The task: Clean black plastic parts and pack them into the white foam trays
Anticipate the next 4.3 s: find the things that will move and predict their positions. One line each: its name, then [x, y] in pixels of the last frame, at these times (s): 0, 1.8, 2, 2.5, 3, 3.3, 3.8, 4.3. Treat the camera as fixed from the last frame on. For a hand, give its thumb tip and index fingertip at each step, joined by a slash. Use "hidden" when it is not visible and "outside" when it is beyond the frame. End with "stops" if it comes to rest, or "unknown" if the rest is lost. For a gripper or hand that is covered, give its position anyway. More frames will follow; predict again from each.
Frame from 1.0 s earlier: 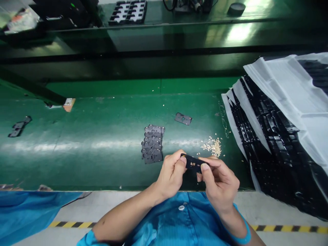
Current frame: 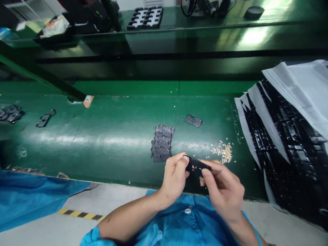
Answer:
black plastic plate: [196, 168] hidden hidden hidden [164, 164] stops
black plastic plate: [194, 121] [194, 122] [202, 125] [229, 151] [225, 158] [227, 160] [225, 155] [225, 156]
left hand: [187, 155]/[183, 170] [220, 188]/[214, 182] [210, 171]/[205, 167] [219, 149]/[208, 159] [215, 157]/[213, 168] [214, 158]/[214, 170] [214, 155]/[213, 167] [215, 155]/[212, 166]
right hand: [205, 170]/[201, 163] [195, 129]/[199, 119] [204, 130]/[202, 121] [228, 152]/[231, 147] [235, 156]/[222, 154] [238, 156]/[225, 160] [234, 157]/[224, 156] [235, 155]/[223, 156]

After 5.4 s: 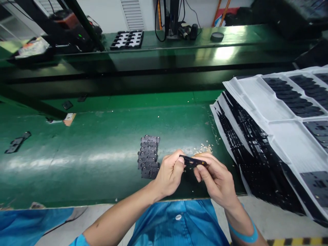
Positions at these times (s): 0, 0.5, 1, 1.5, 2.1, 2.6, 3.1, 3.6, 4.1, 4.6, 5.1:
black plastic plate: [193, 162] [194, 161] [197, 158] [195, 160] [195, 160] [196, 160] [195, 161] [193, 161] [200, 156] [196, 155] [192, 162]
left hand: [183, 156]/[183, 168] [185, 154]/[184, 167] [186, 157]/[185, 165] [185, 153]/[185, 164] [184, 152]/[185, 163] [186, 152]/[186, 164] [186, 154]/[187, 164] [183, 152]/[181, 164] [183, 157]/[186, 162] [190, 157]/[192, 165] [187, 162]/[181, 174]
right hand: [200, 166]/[191, 162] [201, 164]/[194, 162] [204, 162]/[197, 157] [202, 165]/[195, 159] [202, 165]/[195, 158] [202, 166]/[196, 158] [203, 166]/[195, 160] [199, 168]/[192, 159] [206, 160]/[201, 153] [206, 154]/[201, 149] [202, 158]/[198, 160]

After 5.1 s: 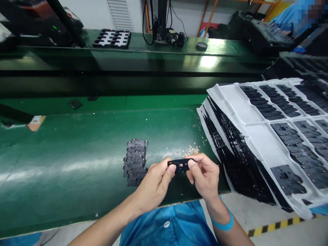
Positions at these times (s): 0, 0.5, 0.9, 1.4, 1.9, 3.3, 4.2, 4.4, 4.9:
black plastic plate: [180, 165] [173, 168] [171, 168] [180, 159] [168, 155] [157, 170] [153, 175] [153, 176] [148, 185]
left hand: [175, 165]/[170, 178] [167, 164]/[165, 178] [167, 166]/[165, 176] [169, 163]/[168, 155] [164, 156]/[164, 163] [150, 164]/[155, 177] [147, 170]/[147, 190] [147, 172]/[149, 190] [147, 183]/[145, 198]
right hand: [190, 160]/[186, 162] [183, 160]/[181, 167] [183, 163]/[182, 165] [184, 158]/[180, 156] [174, 158]/[171, 151] [167, 172]/[165, 174] [163, 168]/[160, 171] [164, 167]/[162, 174] [159, 173]/[157, 181]

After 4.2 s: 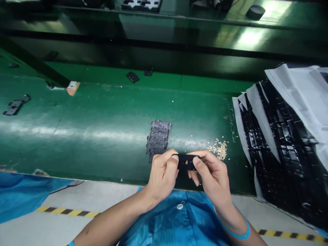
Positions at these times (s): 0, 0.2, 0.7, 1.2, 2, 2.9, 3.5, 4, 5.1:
black plastic plate: [186, 162] [185, 163] [178, 170] [166, 172] [155, 161] [160, 161] hidden hidden hidden
black plastic plate: [133, 77] [133, 77] [133, 77] [133, 77] [133, 77] [166, 73] [266, 141] [263, 157] [255, 152]
left hand: [175, 155]/[174, 174] [176, 157]/[176, 175] [174, 167]/[171, 181] [162, 166]/[161, 179] [147, 157]/[146, 153] [161, 84]/[159, 81] [211, 150]/[207, 144] [218, 157]/[212, 163] [213, 156]/[206, 160]
right hand: [194, 157]/[188, 159] [194, 156]/[189, 162] [187, 161]/[183, 168] [176, 163]/[173, 170] [165, 166]/[162, 158] [189, 152]/[183, 147] [216, 152]/[213, 146] [226, 152]/[222, 154] [225, 156]/[220, 153]

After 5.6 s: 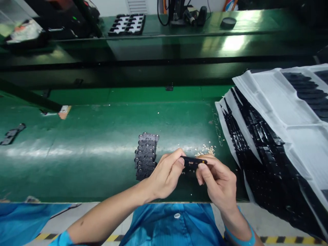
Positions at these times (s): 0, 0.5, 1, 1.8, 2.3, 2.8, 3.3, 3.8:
black plastic plate: [193, 163] [189, 167] [191, 168] [193, 165] [201, 159] [199, 160] [197, 172] [196, 173]
left hand: [183, 157]/[182, 171] [180, 161]/[177, 171] [179, 162]/[179, 170] [182, 157]/[181, 168] [183, 165]/[187, 166] [188, 159]/[185, 169] [188, 170]/[179, 184] [178, 168]/[184, 175]
right hand: [201, 164]/[196, 163] [197, 168]/[192, 167] [198, 168]/[193, 167] [200, 166]/[194, 166] [206, 161]/[203, 162] [205, 160]/[198, 157] [206, 167]/[197, 167] [203, 164]/[195, 166]

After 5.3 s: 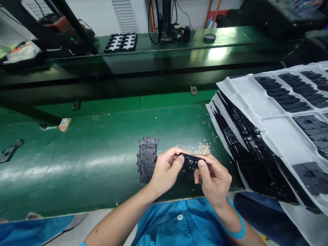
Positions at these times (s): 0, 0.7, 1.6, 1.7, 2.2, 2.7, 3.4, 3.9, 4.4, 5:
black plastic plate: [191, 162] [190, 163] [167, 179] [152, 180] [148, 171] hidden hidden hidden hidden hidden
stack of black plastic plates: [148, 159] [148, 159] [148, 159] [148, 159] [146, 159] [139, 178] [211, 189] [217, 177] [231, 180] [229, 188]
black plastic plate: hidden hidden hidden hidden hidden hidden hidden hidden [219, 158] [318, 166]
left hand: [186, 155]/[189, 158] [183, 157]/[187, 161] [164, 179]/[168, 177] [150, 182]/[152, 182] [144, 176]/[136, 160] [141, 180]/[137, 178] [190, 169]/[185, 158] [208, 168]/[200, 162] [236, 139]/[212, 135] outside
right hand: [200, 161]/[194, 158] [197, 165]/[191, 160] [175, 173]/[172, 172] [166, 177]/[165, 167] [156, 177]/[147, 159] [150, 179]/[144, 177] [213, 185]/[188, 168] [236, 184]/[206, 160] [233, 177]/[211, 162] [230, 183]/[208, 169]

